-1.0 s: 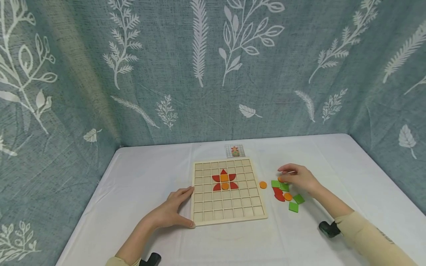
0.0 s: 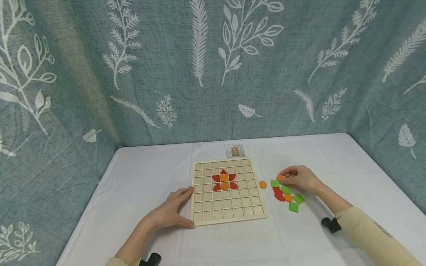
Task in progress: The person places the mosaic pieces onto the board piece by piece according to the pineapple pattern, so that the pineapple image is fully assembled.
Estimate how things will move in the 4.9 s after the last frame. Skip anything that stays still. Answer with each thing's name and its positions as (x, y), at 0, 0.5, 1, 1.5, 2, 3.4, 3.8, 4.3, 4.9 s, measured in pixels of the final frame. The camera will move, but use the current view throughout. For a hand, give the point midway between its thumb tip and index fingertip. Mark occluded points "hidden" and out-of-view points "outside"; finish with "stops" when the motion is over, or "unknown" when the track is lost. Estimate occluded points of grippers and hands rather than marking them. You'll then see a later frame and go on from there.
orange round mosaic piece: (280, 177) (258, 180) (240, 192) (237, 192) stops
green square mosaic piece: (275, 183) (275, 183) (275, 183) (275, 183) (275, 183) (269, 181) (252, 184) (230, 191) (226, 194)
right hand: (269, 177) (248, 180) (230, 191) (229, 191) (234, 186) (260, 181) (244, 183) (222, 191) (218, 192)

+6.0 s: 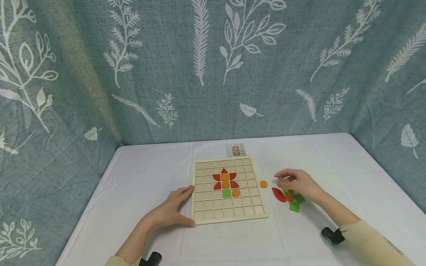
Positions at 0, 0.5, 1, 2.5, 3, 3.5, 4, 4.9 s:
orange round mosaic piece: (289, 197) (289, 197) (286, 190) (267, 182) (242, 185) (222, 192) (217, 194) (218, 194)
right hand: (265, 179) (276, 185) (273, 185) (258, 183) (233, 185) (214, 191) (211, 193) (262, 178)

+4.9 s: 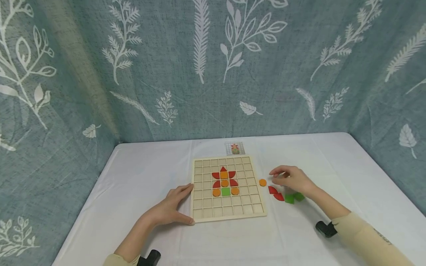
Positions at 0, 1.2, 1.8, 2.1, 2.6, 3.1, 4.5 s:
green square mosaic piece: hidden (277, 181) (247, 193) (240, 198) (237, 200) stops
right hand: (261, 177) (268, 181) (240, 192) (232, 198) (230, 198) (250, 185) (251, 180)

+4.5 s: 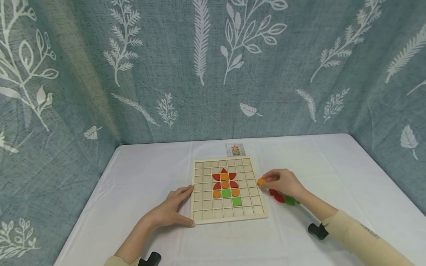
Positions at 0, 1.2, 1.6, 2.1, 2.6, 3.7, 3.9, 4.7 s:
orange round mosaic piece: (262, 182) (227, 203) stops
green square mosaic piece: (290, 200) (290, 200) (290, 200) (290, 200) (290, 200) (282, 191) (277, 187) (250, 185)
right hand: (251, 181) (220, 202) (227, 197) (257, 187) (265, 190) (272, 190) (267, 187) (242, 186)

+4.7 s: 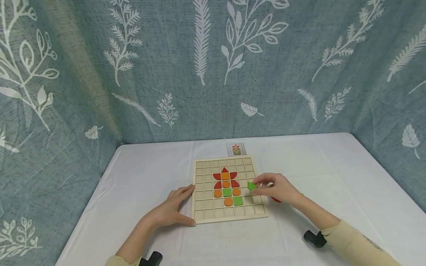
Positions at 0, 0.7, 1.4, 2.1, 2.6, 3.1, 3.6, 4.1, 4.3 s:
green square mosaic piece: (252, 185) (235, 191) (224, 201) (219, 203) stops
right hand: (243, 186) (227, 191) (217, 200) (213, 201) (226, 195) (264, 191) (269, 198) (267, 197) (261, 194)

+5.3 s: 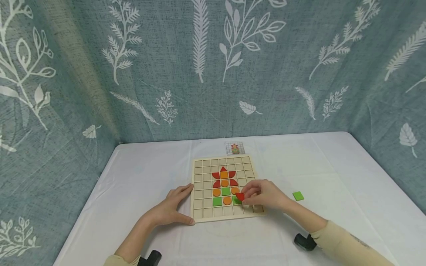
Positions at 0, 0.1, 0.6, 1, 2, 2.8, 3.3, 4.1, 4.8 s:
red quarter-circle mosaic piece: (240, 196) (237, 197) (223, 205) (219, 211) stops
green square mosaic piece: (298, 196) (298, 196) (298, 196) (298, 196) (298, 196) (294, 195) (292, 194) (283, 191) (260, 193)
right hand: (233, 196) (229, 197) (217, 205) (214, 210) (218, 204) (275, 190) (279, 192) (275, 189) (254, 193)

